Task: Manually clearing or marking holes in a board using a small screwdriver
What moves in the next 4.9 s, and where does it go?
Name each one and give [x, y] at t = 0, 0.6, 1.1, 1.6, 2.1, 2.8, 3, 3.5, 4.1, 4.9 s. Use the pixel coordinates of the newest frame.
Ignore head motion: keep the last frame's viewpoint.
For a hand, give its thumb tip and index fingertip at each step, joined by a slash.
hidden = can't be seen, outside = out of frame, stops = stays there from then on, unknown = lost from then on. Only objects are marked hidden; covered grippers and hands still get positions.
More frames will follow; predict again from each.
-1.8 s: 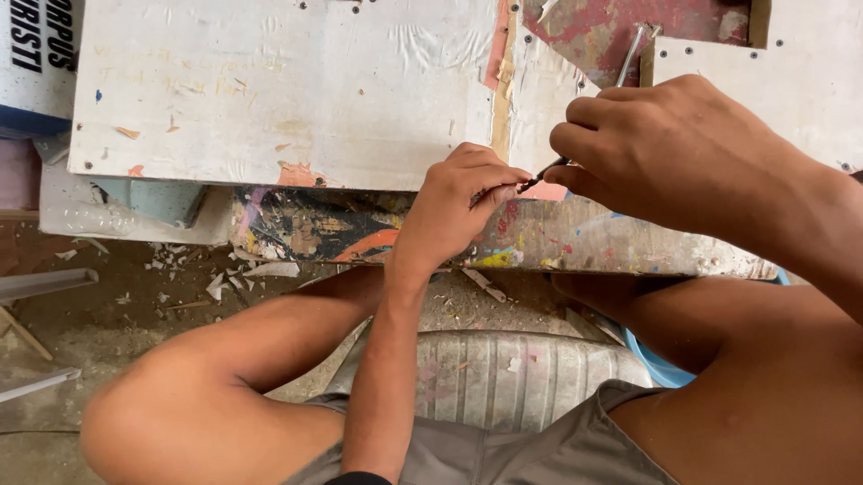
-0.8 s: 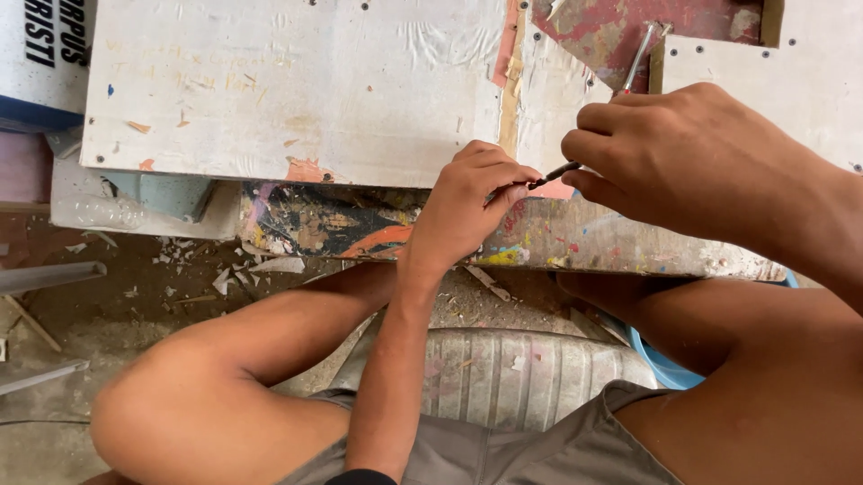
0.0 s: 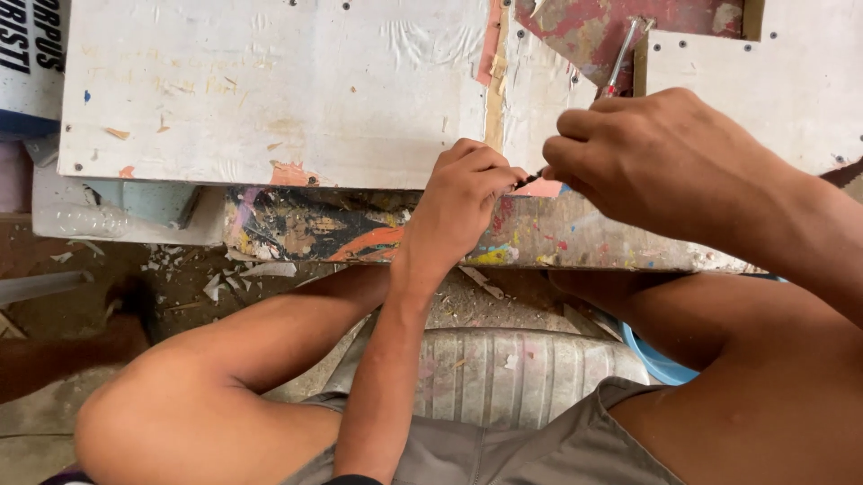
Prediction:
black drill bit: [534, 176] [532, 177] [542, 158] hidden hidden hidden [559, 156] [549, 165] [539, 175] [555, 165]
left hand: [497, 181]/[526, 176] [545, 199]/[529, 169] [538, 175]/[534, 170] [546, 175]/[558, 182] [550, 174]/[550, 177] [557, 162]/[567, 182] [553, 158]/[571, 165] [563, 164]/[564, 191] [566, 145]/[562, 181] [514, 188]/[517, 190]
right hand: [582, 157]/[596, 173] [542, 153]/[610, 176] [558, 163]/[592, 150] [549, 145]/[625, 181] [564, 173]/[599, 169] [555, 154]/[583, 199] [576, 159]/[602, 150] [618, 147]/[597, 161] [564, 138]/[573, 190] [578, 119]/[654, 162]

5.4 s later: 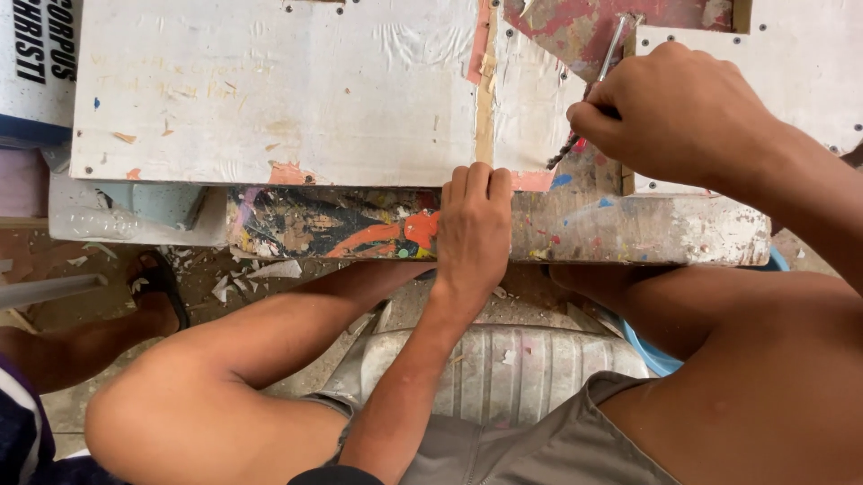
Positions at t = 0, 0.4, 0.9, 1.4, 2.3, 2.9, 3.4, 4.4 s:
black drill bit: [566, 148] [560, 154] [521, 178] [528, 166] [528, 167] [528, 168] [517, 173] hidden
left hand: [484, 193]/[499, 193] [496, 190]/[505, 200] [477, 193]/[474, 198] [490, 183]/[490, 182] [521, 174]/[550, 157] [506, 175]/[537, 170] [518, 159]/[526, 173] [515, 140]/[494, 168]
right hand: [594, 107]/[650, 142] [585, 119]/[644, 144] [550, 165]/[602, 169] [568, 149]/[600, 146] [540, 153]/[587, 186] [554, 156]/[588, 171] [533, 144]/[597, 183] [566, 101]/[673, 132]

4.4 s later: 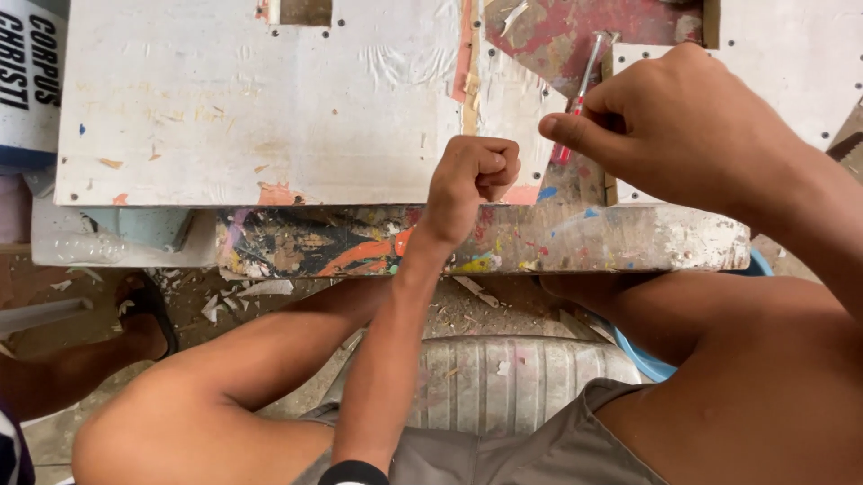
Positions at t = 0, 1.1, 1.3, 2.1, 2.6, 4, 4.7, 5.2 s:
black drill bit: hidden [469, 179] [464, 180] [529, 203] [567, 217] [581, 80] stops
red-handled screwdriver: [580, 97] [580, 97] [580, 97] [575, 100] [591, 87] [451, 186] [448, 209] [475, 206]
left hand: [500, 157]/[481, 185] [495, 185]/[469, 184] [491, 186]/[459, 193] [507, 267]/[535, 264] [595, 220]/[552, 210] [290, 126]/[339, 159] [298, 180]/[360, 187] [384, 186]/[430, 197]
right hand: [547, 119]/[650, 147] [559, 105]/[618, 129] [564, 103]/[624, 124] [571, 136]/[599, 159] [598, 80]/[629, 122] [494, 208]/[527, 198] [480, 208]/[506, 227] [492, 221]/[521, 208]

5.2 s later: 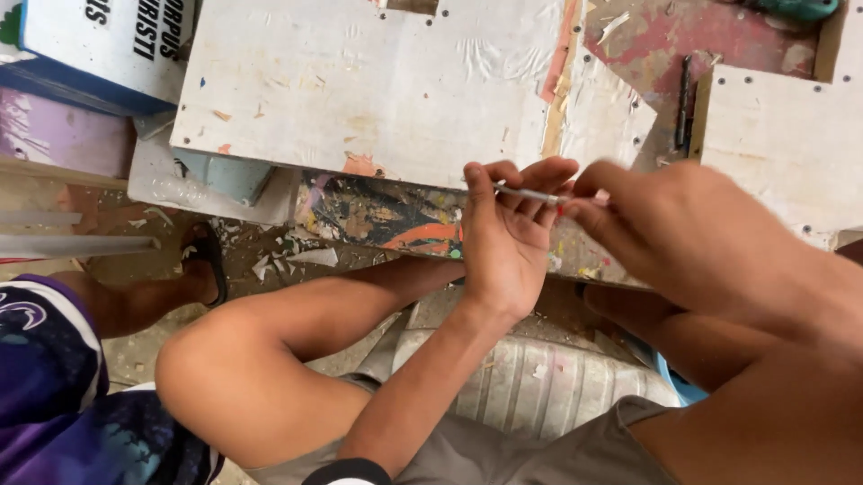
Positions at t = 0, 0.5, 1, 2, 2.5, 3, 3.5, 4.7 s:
red-handled screwdriver: [564, 202] [625, 155] [611, 164] [615, 187] [615, 178] [615, 193] [619, 184] [608, 205]
left hand: [475, 171]/[518, 188] [537, 187]/[542, 177] [544, 191]/[553, 181] [558, 194]/[598, 197] [570, 193]/[596, 188] [570, 198]/[597, 192] [580, 201]/[599, 194] [578, 207]/[580, 214]
right hand: [578, 218]/[608, 211] [653, 134]/[661, 105] [639, 148]/[633, 141] [613, 191]/[684, 201] [652, 181]/[645, 151] [637, 181]/[724, 189] [669, 186]/[652, 146] [621, 216]/[698, 226]

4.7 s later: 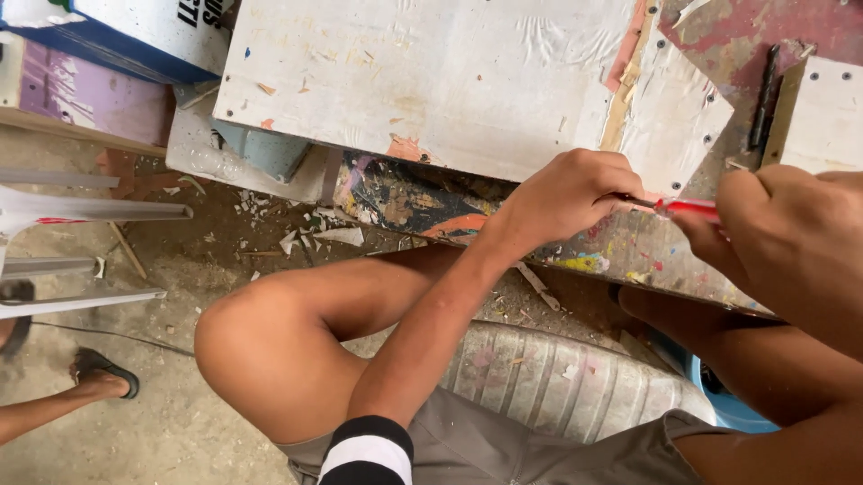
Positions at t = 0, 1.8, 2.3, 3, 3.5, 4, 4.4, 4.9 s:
red-handled screwdriver: [667, 206] hidden hidden [657, 221] [665, 183] [666, 179] [677, 191] [668, 207]
left hand: [633, 205]/[633, 213] [628, 201]/[649, 188] [637, 203]/[646, 197] [622, 195]/[650, 178] [642, 200]/[656, 189] [616, 196]/[655, 187] [617, 194]/[659, 191] [641, 217]/[654, 220]

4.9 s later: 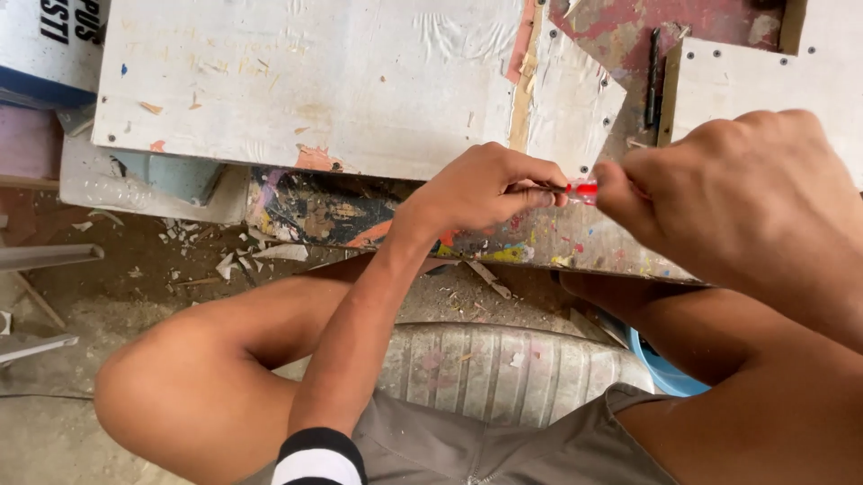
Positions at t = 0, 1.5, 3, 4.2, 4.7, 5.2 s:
black drill bit: [651, 78] hidden hidden [526, 133] [576, 151] [452, 124]
red-handled screwdriver: [574, 191] [772, 136] [642, 128] [621, 220] [659, 200] [674, 247]
left hand: [553, 203]/[566, 206] [627, 39]/[639, 53] [524, 81]/[531, 86] [626, 273]/[590, 243] [639, 243]/[630, 207] [537, 156]/[536, 158]
right hand: [605, 159]/[680, 214] [814, 147]/[860, 148] [731, 154]/[708, 150] [677, 214]/[639, 194] [688, 204]/[724, 198] [678, 252]/[715, 250]

